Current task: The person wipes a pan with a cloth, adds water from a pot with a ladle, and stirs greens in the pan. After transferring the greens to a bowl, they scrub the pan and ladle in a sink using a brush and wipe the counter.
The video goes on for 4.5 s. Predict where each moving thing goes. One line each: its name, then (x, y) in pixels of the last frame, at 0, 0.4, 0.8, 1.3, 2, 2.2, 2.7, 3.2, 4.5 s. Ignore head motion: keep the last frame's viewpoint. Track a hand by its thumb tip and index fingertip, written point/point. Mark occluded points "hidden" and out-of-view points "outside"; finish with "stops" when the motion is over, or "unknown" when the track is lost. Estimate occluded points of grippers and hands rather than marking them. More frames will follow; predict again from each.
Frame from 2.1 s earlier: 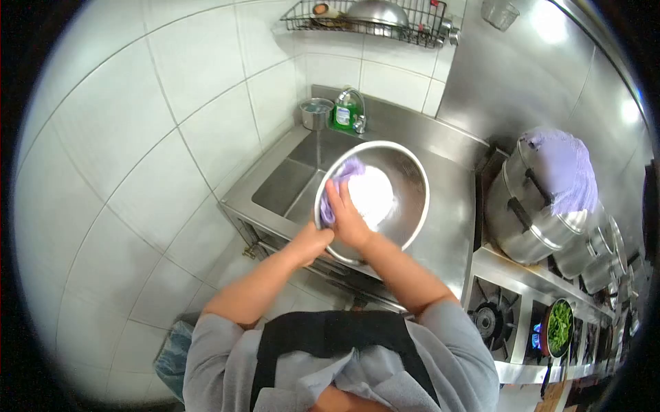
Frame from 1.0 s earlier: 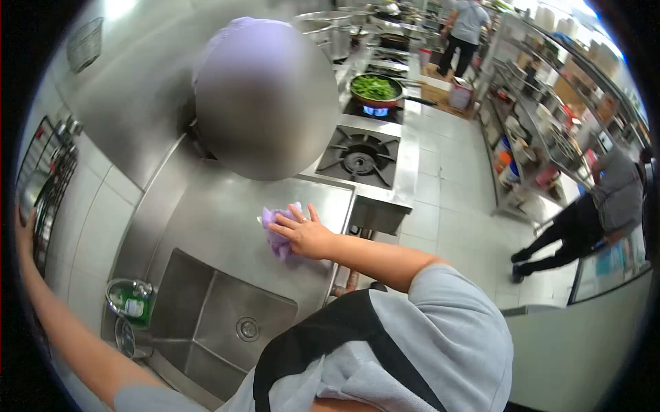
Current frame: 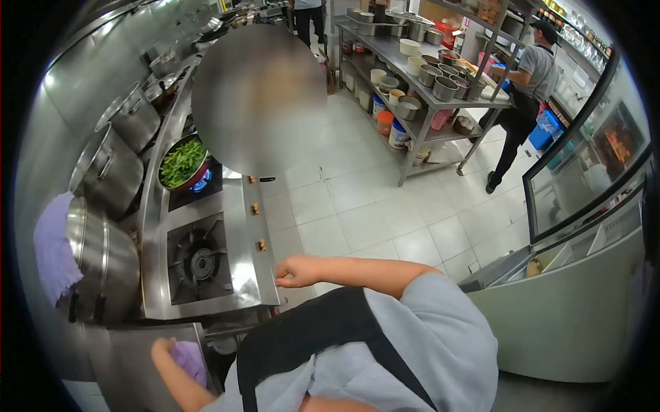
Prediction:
frying pan with black handle: (186, 165) (186, 165) (186, 165) (186, 165) (185, 157) (184, 155) (184, 149) stops
long-handled steel ladle: hidden hidden (208, 110) (208, 110) (198, 110) (186, 89) (125, 87) (120, 99) (149, 66)
leafy greens: (183, 163) (183, 163) (183, 163) (183, 163) (185, 157) (184, 155) (184, 149) stops
left hand: (176, 340)/(165, 338) (239, 181)/(242, 186) (249, 153)/(259, 168) (222, 141)/(234, 140) (223, 152)/(229, 149) (222, 152)/(228, 148) (236, 162)/(239, 167) (254, 168)/(254, 174) (235, 157)/(236, 160)
right hand: (278, 283)/(282, 282) (307, 203)/(306, 200) (293, 151)/(291, 150) (252, 112)/(243, 106) (220, 105)/(219, 108) (211, 85)/(209, 89) (138, 82)/(137, 83) (125, 96)/(126, 90) (157, 52)/(157, 55)

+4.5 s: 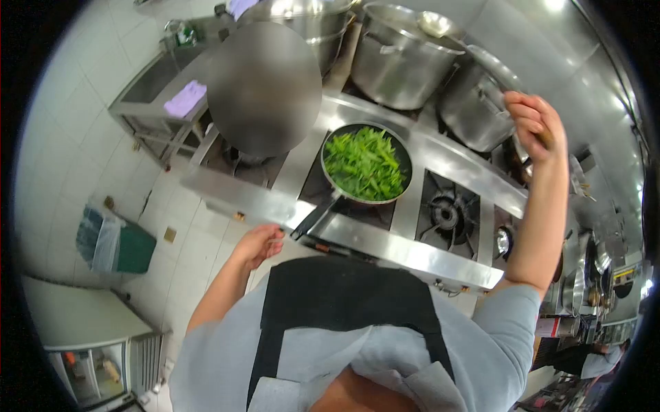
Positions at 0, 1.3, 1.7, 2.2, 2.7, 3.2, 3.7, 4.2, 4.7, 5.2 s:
long-handled steel ladle: (490, 75) (418, 180) (422, 179) (397, 190) (401, 199) (391, 212) (383, 236) (385, 241) (349, 224) (343, 209)
leafy greens: (364, 164) (361, 173) (368, 172) (361, 171) (364, 176) (344, 168) (359, 170) (360, 172) (349, 164) (358, 161)
left hand: (274, 225)/(278, 226) (318, 230)/(311, 233) (321, 219)/(314, 235) (321, 214)/(319, 223) (312, 209)/(310, 219) (313, 207)/(315, 218) (315, 212)/(318, 212) (316, 214)/(318, 216) (305, 206)/(310, 211) (303, 203)/(306, 209)
right hand: (525, 91)/(516, 91) (420, 262)/(431, 233) (428, 260)/(437, 231) (418, 253)/(420, 226) (437, 270)/(435, 239) (406, 299)/(417, 271) (402, 291)/(406, 262) (397, 287)/(403, 268) (358, 284)/(368, 254) (349, 252)/(360, 227)

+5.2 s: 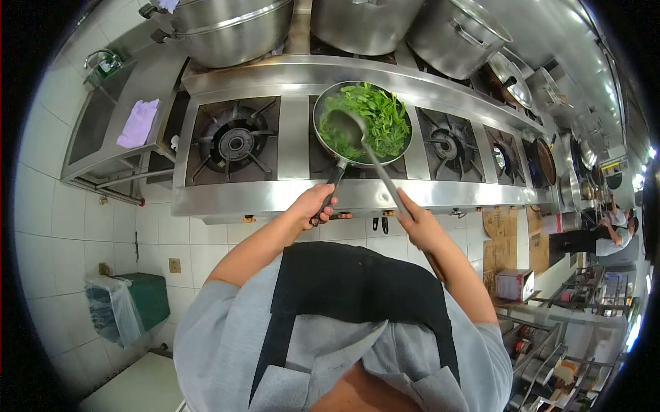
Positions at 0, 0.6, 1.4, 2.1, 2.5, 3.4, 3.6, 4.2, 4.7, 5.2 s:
frying pan with black handle: (363, 124) (371, 125) (372, 127) (370, 131) (368, 130) (369, 130) (370, 129) (369, 130) (368, 128) (364, 150)
long-handled steel ladle: (384, 177) (397, 168) (400, 182) (410, 160) (389, 172) (400, 184) (395, 190) (408, 178) (405, 173) (428, 176)
leafy greens: (369, 122) (361, 128) (378, 126) (370, 136) (363, 137) (368, 135) (373, 132) (362, 135) (361, 134) (360, 153)
left hand: (332, 184)/(335, 187) (335, 183)/(333, 189) (333, 181)/(335, 187) (335, 184)/(337, 191) (334, 184)/(333, 192) (334, 183)/(335, 190) (334, 182)/(336, 189) (333, 183)/(336, 189) (331, 183)/(335, 189) (326, 202)/(318, 213)
right hand: (401, 217)/(401, 189) (419, 213)/(416, 181) (419, 227)/(416, 196) (418, 201)/(422, 168) (406, 213)/(404, 180) (415, 223)/(416, 192) (412, 233)/(410, 200) (412, 206)/(416, 177) (413, 205)/(417, 177) (443, 226)/(446, 190)

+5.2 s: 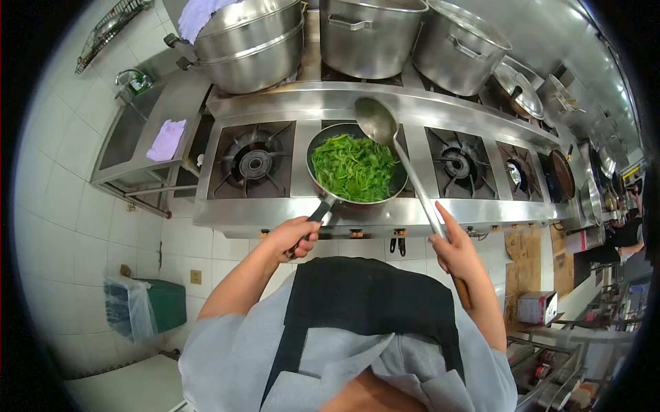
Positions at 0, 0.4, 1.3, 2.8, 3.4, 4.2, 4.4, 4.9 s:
frying pan with black handle: (358, 165) (368, 144) (371, 151) (361, 152) stops
long-handled steel ladle: (417, 185) (439, 158) (386, 202) (400, 187) (417, 182) (398, 187) (391, 205) (399, 206)
leafy greens: (354, 168) (366, 150) (366, 153) (353, 161) (374, 157) (360, 155) stops
left hand: (323, 213)/(315, 222) (333, 200)/(338, 202) (339, 207)/(342, 209) (323, 204)/(321, 205) stops
right hand: (433, 234)/(436, 199) (452, 228)/(458, 186) (409, 245)/(403, 213) (425, 229)/(417, 199) (467, 210)/(440, 188) (424, 229)/(414, 198) (414, 239)/(404, 208) (422, 245)/(415, 214)

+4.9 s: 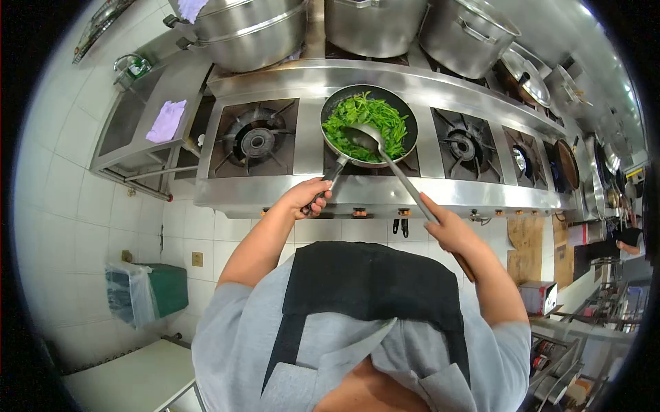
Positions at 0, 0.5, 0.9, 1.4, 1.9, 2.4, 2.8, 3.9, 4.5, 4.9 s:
long-handled steel ladle: (406, 183) (399, 165) (430, 143) (450, 136) (399, 168) (409, 157) (387, 154) (396, 173) (403, 184) (391, 177)
left hand: (330, 182)/(327, 184) (336, 180)/(341, 181) (347, 169)/(333, 180) (351, 162)/(353, 164) (343, 184)/(345, 182) (326, 178)/(328, 171) (321, 175)/(322, 166) stops
right hand: (430, 224)/(423, 192) (409, 197)/(409, 168) (446, 213)/(455, 167) (459, 206)/(470, 163) (426, 210)/(422, 180) (421, 195)/(423, 166) (421, 189)/(409, 160) (420, 214)/(416, 182) (427, 223)/(423, 194) (414, 208)/(410, 176)

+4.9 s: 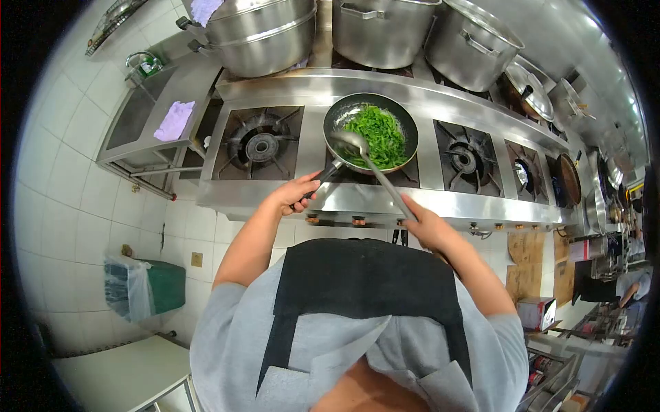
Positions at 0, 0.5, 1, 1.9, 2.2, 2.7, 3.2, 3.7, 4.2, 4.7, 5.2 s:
frying pan with black handle: (371, 133) (373, 133) (373, 133) (378, 134) (375, 132) (363, 125) (365, 128) (390, 126) (378, 133) (376, 133) (381, 136)
long-handled steel ladle: (388, 185) (409, 168) (416, 174) (413, 169) (421, 140) (395, 163) (396, 152) (439, 103) (424, 154) (414, 171) (410, 169)
leafy greens: (375, 137) (373, 139) (371, 141) (388, 142) (385, 141) (365, 142) (367, 139) (401, 117) (380, 134) (377, 137) (389, 141)
left hand: (319, 180)/(321, 171) (317, 177)/(318, 168) (315, 177)/(317, 169) (320, 179)/(316, 172) (319, 177)/(316, 177) (319, 177)/(326, 176) (328, 185)/(328, 186) (360, 181)/(352, 187) (348, 190)/(344, 191) (347, 193)/(347, 190) (342, 191)/(344, 194)
right hand: (409, 217)/(407, 185) (423, 203)/(422, 174) (427, 210)/(428, 183) (455, 193)/(435, 172) (449, 179)/(438, 152) (420, 209)/(417, 182) (414, 191)/(413, 162) (465, 183)/(476, 142) (449, 203)/(452, 185) (433, 211)/(432, 185) (427, 223)/(426, 201)

